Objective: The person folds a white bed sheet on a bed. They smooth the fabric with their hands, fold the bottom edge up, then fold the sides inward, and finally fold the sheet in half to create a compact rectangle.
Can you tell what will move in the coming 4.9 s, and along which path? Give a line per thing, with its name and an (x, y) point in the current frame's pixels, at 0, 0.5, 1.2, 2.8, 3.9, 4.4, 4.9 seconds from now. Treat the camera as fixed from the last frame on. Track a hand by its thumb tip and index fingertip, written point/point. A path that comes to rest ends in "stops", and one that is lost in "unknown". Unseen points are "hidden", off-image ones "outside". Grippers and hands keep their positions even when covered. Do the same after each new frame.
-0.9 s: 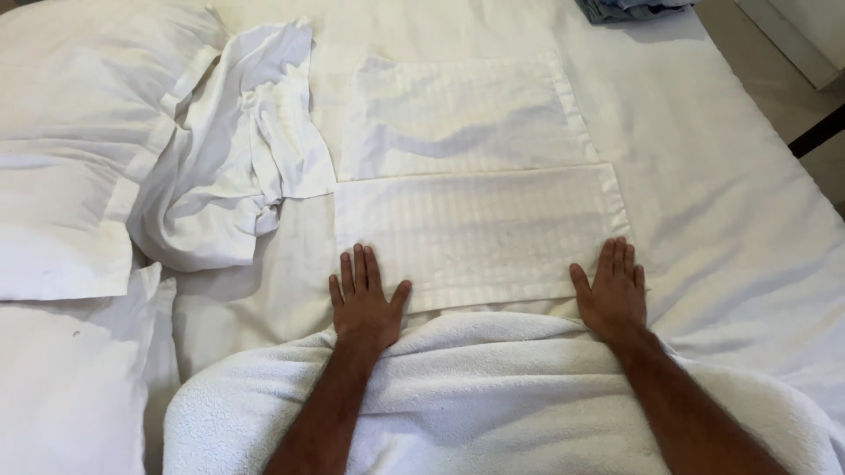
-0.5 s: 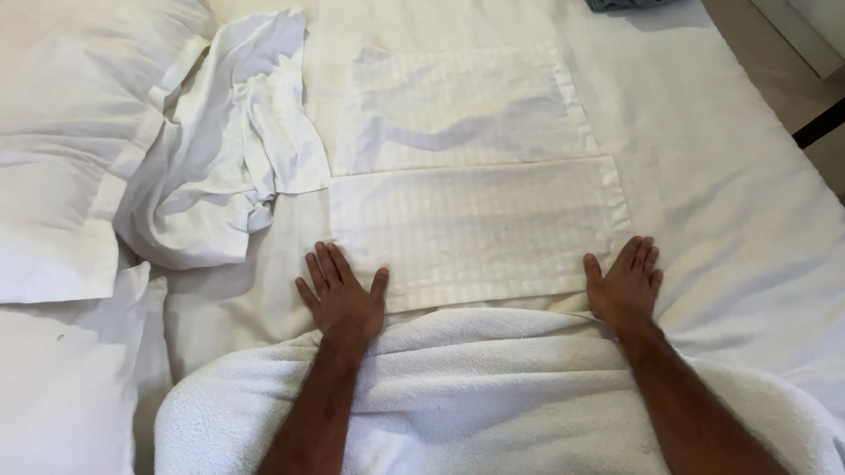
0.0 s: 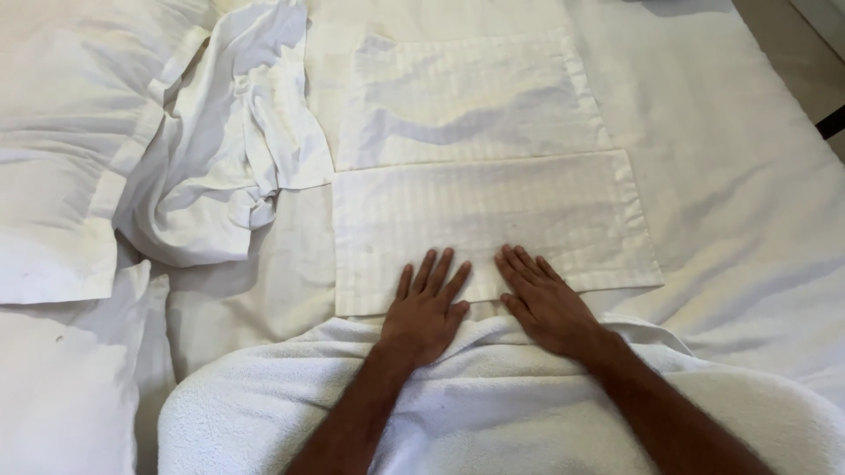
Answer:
white striped sheet: (483, 174) (483, 174) (483, 174) (483, 174) (492, 243) (487, 249) (483, 256)
left hand: (468, 302)/(468, 261) (407, 272)/(373, 240) (397, 266)/(360, 230) (360, 283)/(316, 249) (301, 374)/(301, 376) unknown
right hand: (504, 296)/(499, 255) (565, 270)/(590, 234) (575, 254)/(600, 223) (646, 262)/(682, 250) unknown

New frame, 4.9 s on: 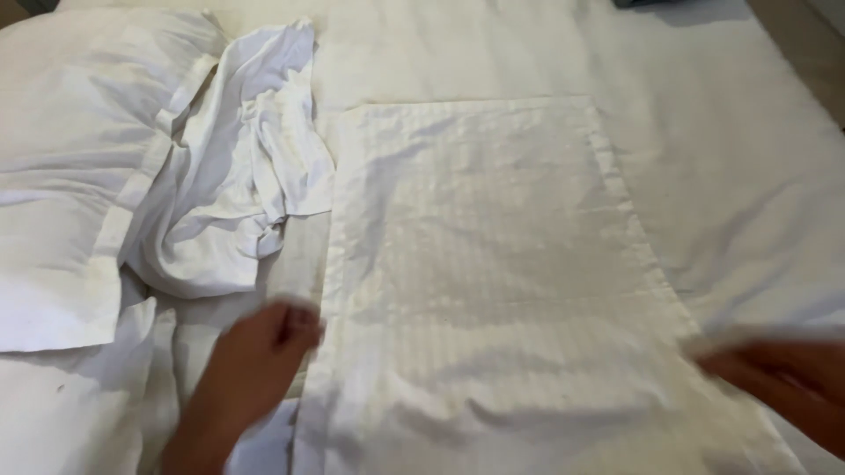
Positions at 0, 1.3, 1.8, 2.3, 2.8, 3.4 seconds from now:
white striped sheet: (499, 288) (492, 269) (491, 249) (492, 249) (498, 236) (487, 232)
left hand: (311, 329)/(307, 325) (354, 203)/(344, 214) (349, 152)/(347, 172) (344, 122)/(339, 136) (344, 102)/(342, 104) (392, 138)/(384, 111)

